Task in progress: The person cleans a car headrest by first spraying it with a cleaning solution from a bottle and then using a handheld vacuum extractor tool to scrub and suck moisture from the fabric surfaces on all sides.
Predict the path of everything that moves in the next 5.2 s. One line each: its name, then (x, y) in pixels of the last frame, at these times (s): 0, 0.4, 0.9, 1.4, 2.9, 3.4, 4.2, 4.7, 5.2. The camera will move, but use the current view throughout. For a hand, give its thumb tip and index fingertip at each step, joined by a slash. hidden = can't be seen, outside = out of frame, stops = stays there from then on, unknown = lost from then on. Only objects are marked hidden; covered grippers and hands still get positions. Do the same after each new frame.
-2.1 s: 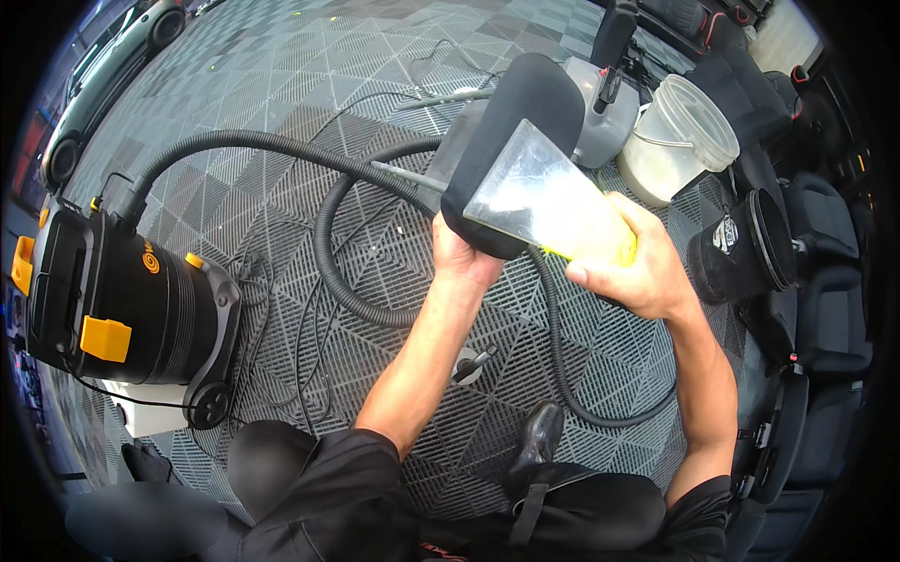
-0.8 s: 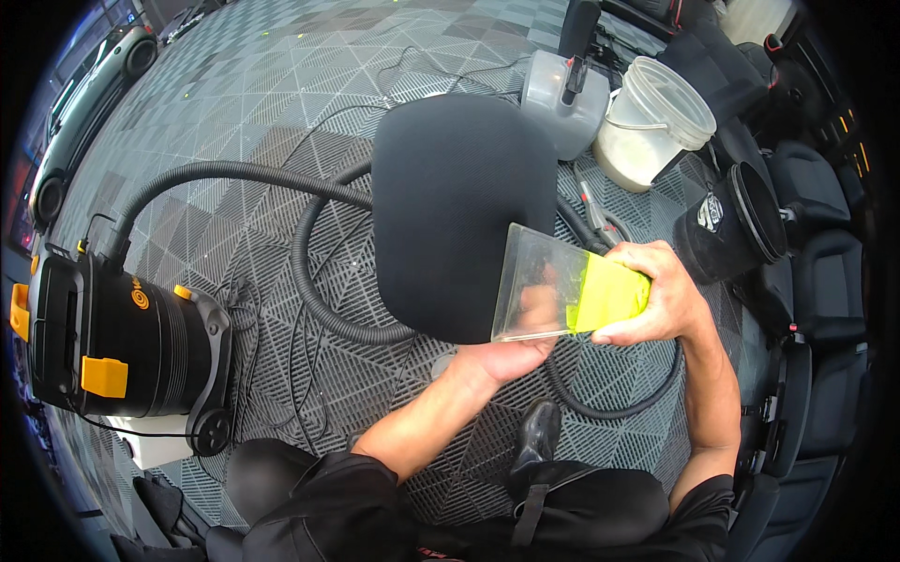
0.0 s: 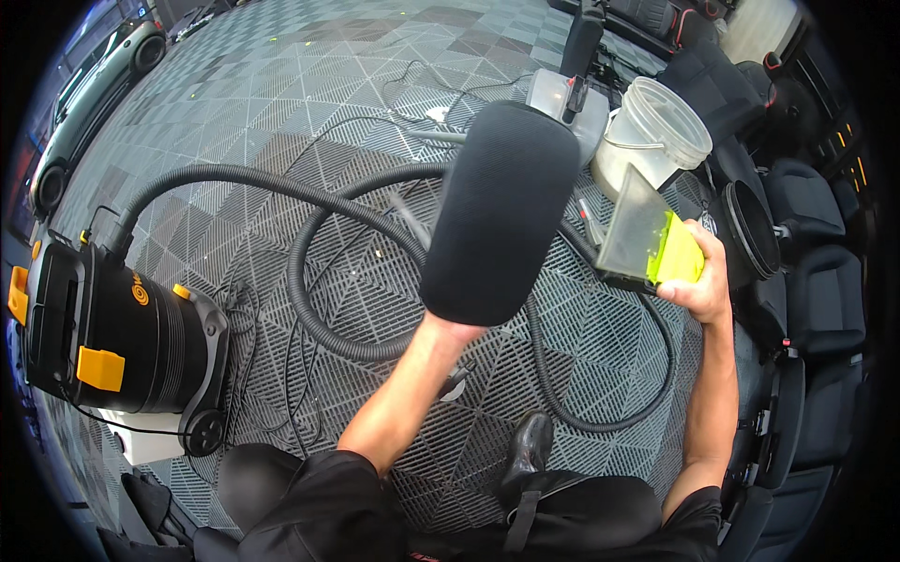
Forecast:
black car headrest with metal posts: (499, 211) (455, 190) (469, 213) (468, 216) (379, 217) (436, 253) (473, 269) (394, 262) (444, 326)
clear vacuum extractor nozzle with yellow tape and hose: (650, 239) (576, 207) (575, 211) (590, 218) (558, 243) (592, 262) (638, 230) (625, 229) (574, 220)
left hand: (454, 245)/(479, 236) (400, 219)/(434, 211) (468, 239)/(486, 227) (505, 253)/(503, 222) (434, 257)/(458, 243) (487, 299)/(543, 309) (507, 306)/(555, 329) (397, 251)/(450, 248) (460, 278)/(536, 292)
right hand: (651, 295)/(660, 246) (585, 279)/(614, 216) (584, 291)/(618, 226) (595, 289)/(625, 232) (584, 323)/(622, 230) (606, 322)/(637, 247) (644, 276)/(660, 228) (641, 292)/(646, 194) (607, 273)/(596, 178)

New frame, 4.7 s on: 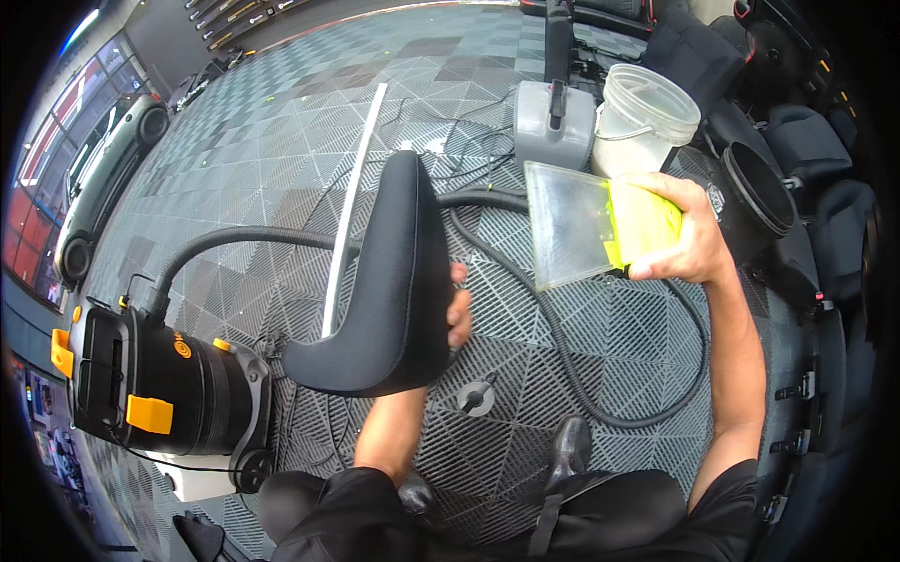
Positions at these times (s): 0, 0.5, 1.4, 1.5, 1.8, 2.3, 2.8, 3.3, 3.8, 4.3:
black car headrest with metal posts: (401, 292) (443, 341) (440, 306) (433, 297) (362, 252) (383, 271) (414, 214) (390, 193) (384, 195) (335, 251)
clear vacuum extractor nozzle with yellow tape and hose: (599, 222) (543, 225) (528, 262) (529, 265) (525, 302) (484, 293) (486, 252) (539, 240) (559, 204) (487, 206)
left hand: (401, 282)/(449, 272) (452, 297)/(524, 298) (434, 239)/(472, 228) (429, 235)/(464, 223) (385, 216)/(405, 201) (402, 239)/(420, 225) (444, 239)/(453, 221) (376, 234)/(372, 236) (326, 205)/(349, 195) (285, 235)/(285, 215)
right hand: (627, 279)/(615, 183) (582, 268)/(559, 181) (572, 326)/(548, 219) (571, 326)/(549, 220) (565, 339)/(547, 248) (528, 343)/(505, 240) (505, 315)/(515, 227) (554, 303)/(570, 215) (575, 270)/(584, 168) (500, 253)/(513, 181)

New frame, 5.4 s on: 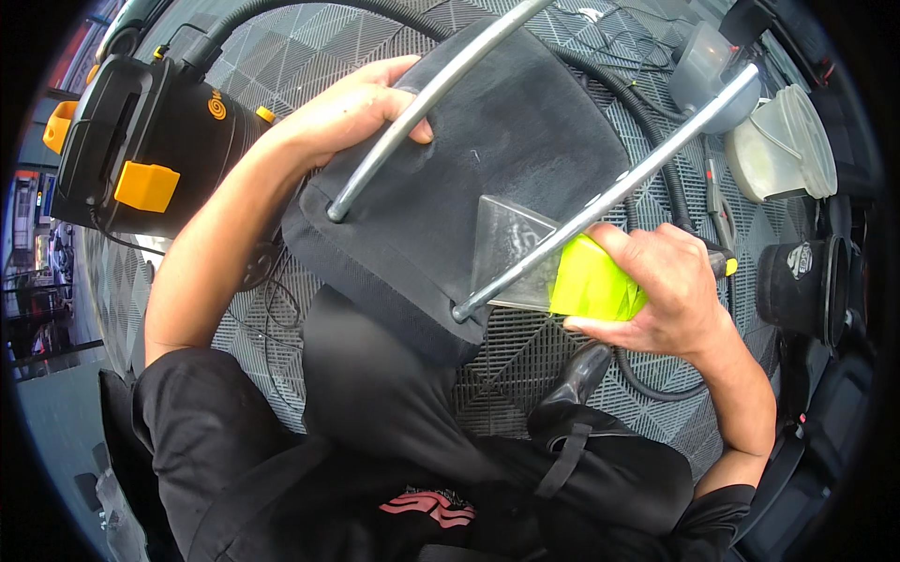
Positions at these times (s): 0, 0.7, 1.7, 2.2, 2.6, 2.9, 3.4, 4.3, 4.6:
black car headrest with metal posts: (450, 190) (440, 176) (515, 168) (506, 161) (495, 156) (490, 179) (487, 167) (455, 133) (397, 128)
clear vacuum extractor nozzle with yellow tape and hose: (555, 267) (590, 205) (635, 164) (628, 177) (624, 202) (661, 187) (644, 215) (613, 137) (503, 70)
left hand: (429, 137)/(447, 94) (402, 171)/(405, 96) (500, 80)/(486, 58) (483, 68)/(470, 59) (458, 59)/(458, 54) (476, 95)/(472, 75) (440, 60)/(460, 62) (390, 22)/(425, 26) (333, 25)/(370, 20)
right hand: (579, 319)/(593, 229) (605, 258)/(631, 172) (636, 225)/(683, 150) (631, 235)/(673, 161) (628, 257)/(669, 182) (656, 243)/(701, 165) (645, 273)/(684, 200) (618, 212)/(656, 111) (530, 157)/(545, 44)

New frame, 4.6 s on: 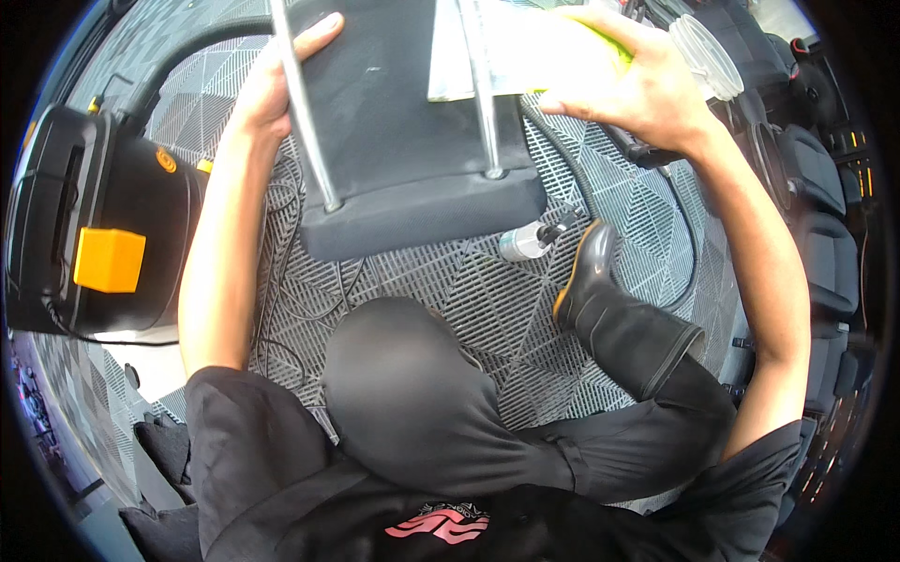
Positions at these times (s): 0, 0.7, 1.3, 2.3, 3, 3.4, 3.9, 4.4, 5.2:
black car headrest with metal posts: (401, 124) (381, 179) (411, 271) (377, 268) (349, 272) (360, 260) (354, 255) (318, 208) (296, 136)
clear vacuum extractor nozzle with yellow tape and hose: (523, 51) (577, 108) (589, 272) (363, 236) (334, 281) (342, 277) (374, 260) (389, 193) (377, 205)
left hand: (328, 26)/(357, 23) outside (303, 189)/(304, 169) (305, 254)/(304, 245) (301, 254)/(321, 241) (305, 265)/(322, 250) (305, 278)/(313, 253) (280, 242)/(302, 223) (271, 183)/(290, 153)
right hand: (559, 115)/(552, 29) (608, 182)/(634, 71) (597, 317)/(627, 231) (416, 266)/(376, 196) (371, 302)/(332, 244) (380, 297)/(345, 242) (414, 279)/(373, 227) (434, 242)/(400, 156) (417, 243)/(393, 159)

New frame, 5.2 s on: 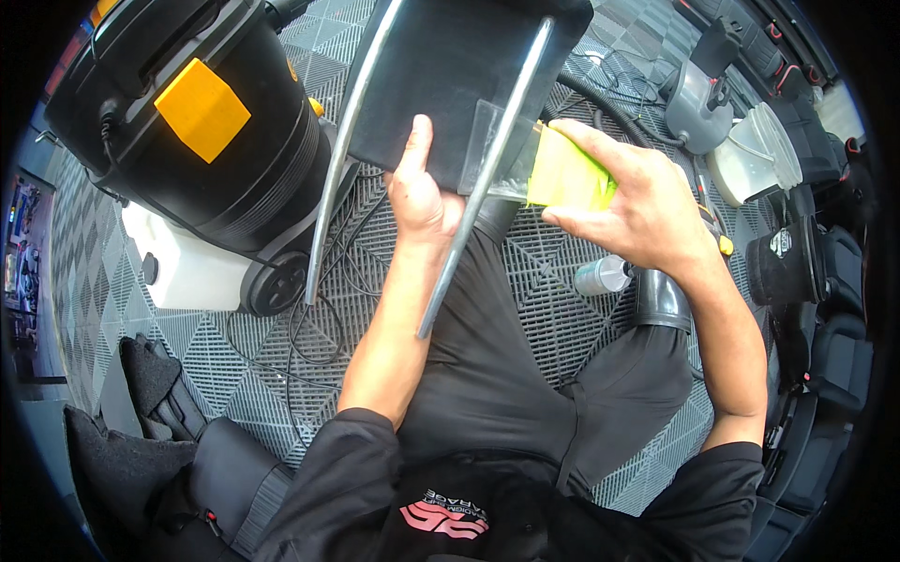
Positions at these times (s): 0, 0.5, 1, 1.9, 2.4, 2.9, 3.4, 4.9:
black car headrest with metal posts: (457, 84) (466, 110) (458, 108) (441, 121) (428, 141) (427, 120) (482, 100) (536, 126)
clear vacuum extractor nozzle with yellow tape and hose: (534, 164) (552, 182) (571, 160) (589, 146) (606, 121) (572, 146) (661, 124) (669, 162)
left hand: (417, 117)/(441, 100) (415, 142)/(431, 122) (398, 144)/(422, 127) (396, 177)/(397, 154) (375, 189)/(370, 172) (388, 140)/(368, 98) (422, 140)/(437, 134) (488, 200)/(514, 194)
right hand: (561, 213)/(564, 127) (584, 235)/(583, 147) (594, 210)/(595, 131) (608, 192)/(614, 118) (617, 174)/(646, 97) (583, 188)/(605, 124) (664, 187)/(691, 108) (679, 226)/(700, 134)

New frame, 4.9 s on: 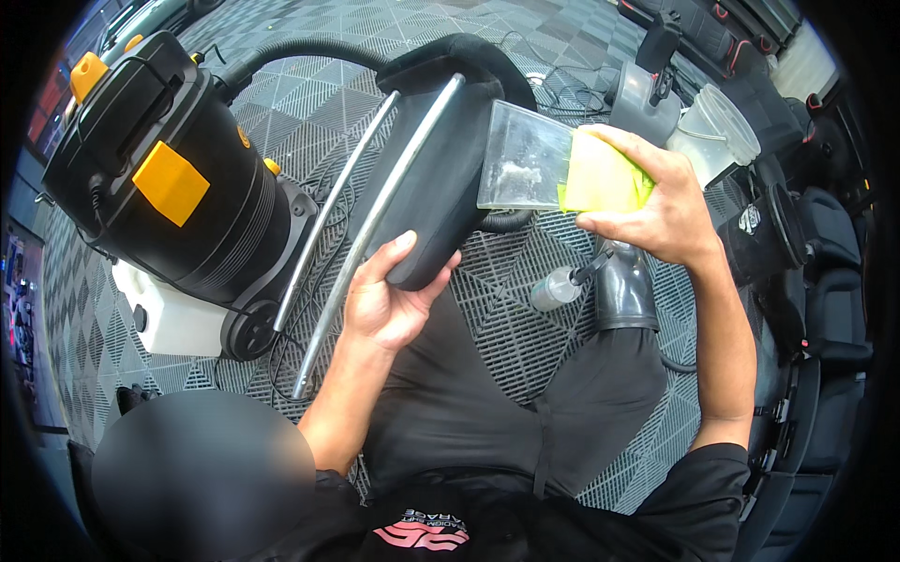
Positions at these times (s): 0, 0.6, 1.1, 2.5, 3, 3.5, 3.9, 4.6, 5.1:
black car headrest with metal posts: (436, 162) (421, 207) (459, 158) (482, 115) (469, 139) (494, 190) (485, 217) (390, 157) (348, 189)
clear vacuum extractor nozzle with yellow tape and hose: (562, 166) (573, 176) (610, 140) (566, 208) (575, 252) (622, 217) (632, 201) (654, 200) (642, 228)
left hand: (400, 236)/(428, 226) (354, 275)/(388, 276) (391, 258)/(435, 252) (438, 192)/(474, 189) (456, 237)/(488, 234) (465, 299)/(493, 305) (438, 324)/(465, 335) (442, 245)/(450, 227) (425, 152)/(433, 149)
right hand: (585, 225)/(592, 129) (595, 230)/(602, 135) (628, 208)/(647, 113) (582, 265)/(603, 174) (600, 299)/(611, 207) (639, 273)/(649, 172) (648, 260)/(657, 161) (667, 275)/(682, 153) (662, 300)/(671, 175)

